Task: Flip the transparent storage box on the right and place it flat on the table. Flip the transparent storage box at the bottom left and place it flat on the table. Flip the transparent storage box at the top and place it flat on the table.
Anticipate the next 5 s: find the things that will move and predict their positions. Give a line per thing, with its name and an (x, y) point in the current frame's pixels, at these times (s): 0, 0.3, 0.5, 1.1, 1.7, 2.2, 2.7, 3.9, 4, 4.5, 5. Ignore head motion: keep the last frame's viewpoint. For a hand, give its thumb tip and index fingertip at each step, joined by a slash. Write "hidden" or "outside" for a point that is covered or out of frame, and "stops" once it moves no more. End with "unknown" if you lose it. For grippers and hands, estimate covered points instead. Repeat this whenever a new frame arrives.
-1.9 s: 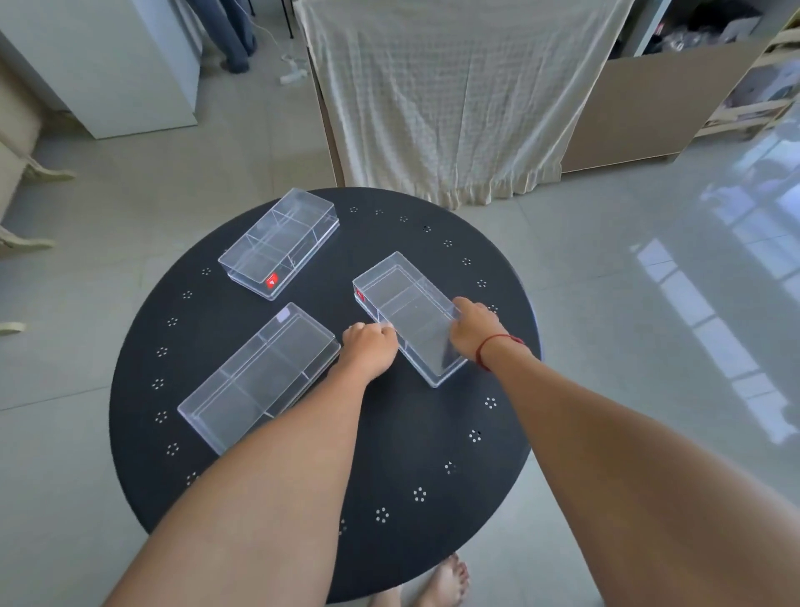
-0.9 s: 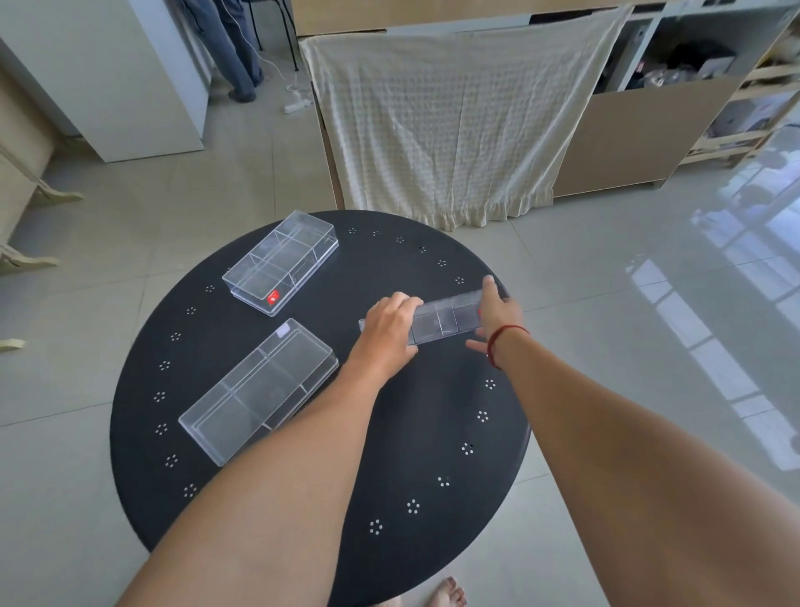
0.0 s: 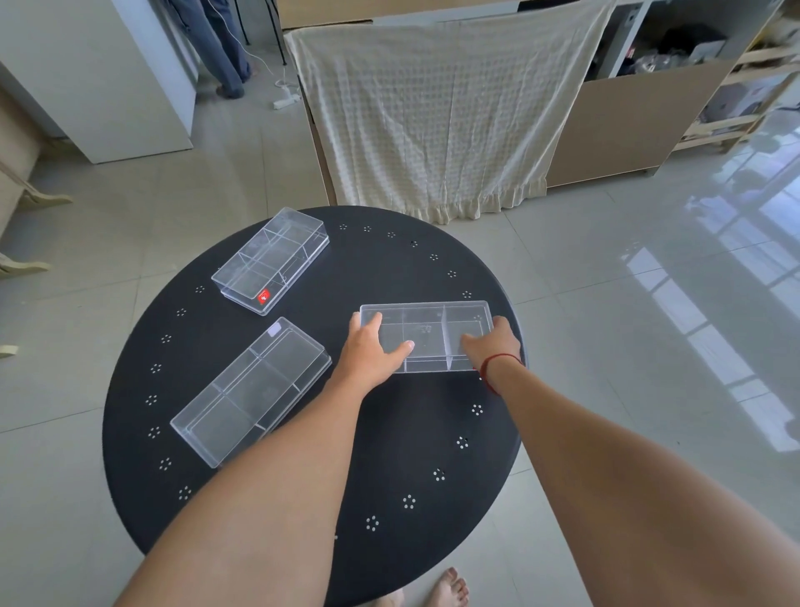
clear plastic storage box: (251, 390) (251, 390) (251, 390) (251, 385) (250, 381) (239, 374) (263, 402) (274, 389) stops
clear plastic storage box: (270, 260) (270, 260) (270, 260) (270, 260) (270, 260) (270, 260) (270, 260) (266, 255) (269, 256) (275, 263) (282, 295)
left hand: (410, 340)/(377, 310) (406, 341)/(375, 312) (371, 326)/(341, 306) (251, 388)/(236, 352) (213, 374)/(160, 358) (209, 378)/(200, 355) (218, 397)/(209, 386) (236, 279)/(204, 280) (241, 271)/(206, 278) (229, 271)/(202, 251) (234, 271)/(215, 290)
right hand: (467, 337)/(486, 324) (467, 338)/(490, 329) (435, 313)/(454, 300) (268, 363)/(313, 330) (275, 336)/(326, 329) (267, 324)/(300, 344) (288, 374)/(310, 368) (284, 280)/(300, 269) (283, 272)/(301, 267) (302, 234)/(336, 232) (299, 244)/(332, 270)

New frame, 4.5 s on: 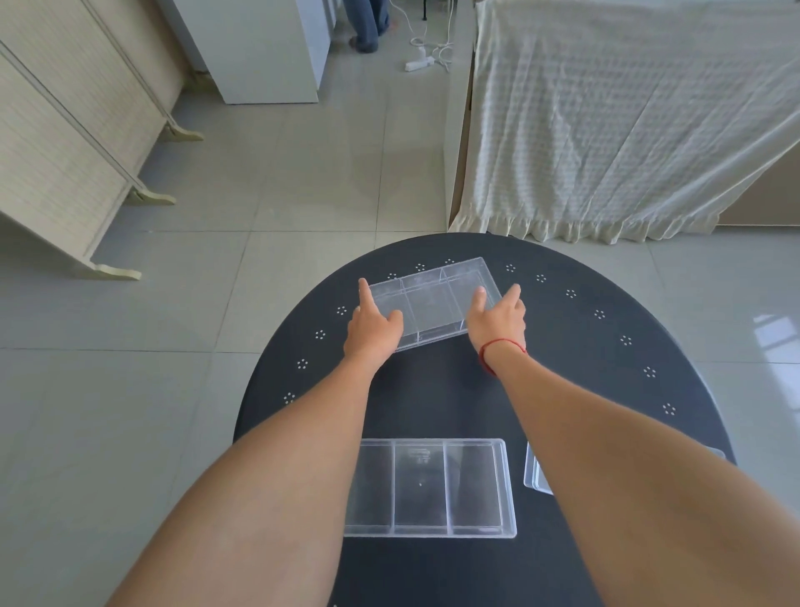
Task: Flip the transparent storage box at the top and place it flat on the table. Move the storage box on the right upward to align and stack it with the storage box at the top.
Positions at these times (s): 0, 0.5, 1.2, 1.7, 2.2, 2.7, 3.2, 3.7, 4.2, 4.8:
clear plastic storage box: (540, 471) (540, 471) (540, 471) (540, 471) (540, 471) (540, 471) (540, 471) (540, 471) (635, 477) (592, 401)
clear plastic storage box: (432, 304) (432, 344) (438, 327) (452, 355) (439, 342) (430, 288) (428, 265) stops
left hand: (391, 315)/(360, 278) (396, 316)/(362, 323) (394, 294)/(387, 303) (440, 358)/(414, 325) (422, 353)/(414, 324) (413, 293)/(404, 269) (414, 269)/(405, 249) (469, 302)/(445, 292) (603, 463)/(559, 402) (556, 386)/(519, 336)
right hand: (482, 288)/(516, 286) (478, 301)/(498, 330) (490, 305)/(503, 321) (498, 358)/(502, 334) (458, 362)/(461, 332) (439, 302)/(453, 268) (438, 277)/(451, 247) (506, 310)/(518, 293) (670, 477)/(710, 443) (636, 402)/(675, 384)

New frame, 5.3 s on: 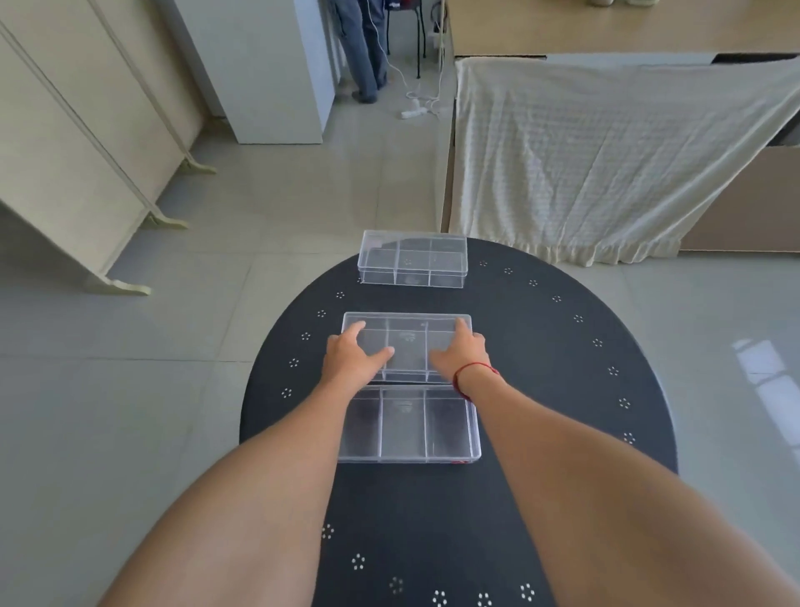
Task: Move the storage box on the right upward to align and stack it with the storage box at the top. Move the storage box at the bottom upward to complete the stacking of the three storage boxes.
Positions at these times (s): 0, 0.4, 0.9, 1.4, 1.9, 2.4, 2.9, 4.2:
clear plastic storage box: (406, 347) (408, 353) (407, 343) (407, 319) (407, 304) stops
clear plastic storage box: (404, 424) (404, 424) (404, 424) (404, 424) (404, 424) (404, 424) (404, 424) (404, 380)
left hand: (390, 346)/(362, 320) (383, 344)/(365, 312) (398, 353)/(381, 321) (400, 328)/(383, 299) (400, 311)/(385, 285) (403, 305)/(386, 279) (394, 326)/(377, 304) (386, 391)/(356, 356)
right hand: (431, 352)/(451, 324) (431, 356)/(449, 317) (424, 358)/(429, 321) (422, 332)/(431, 298) (423, 317)/(431, 284) (424, 310)/(432, 280) (435, 330)/(449, 310) (446, 389)/(445, 378)

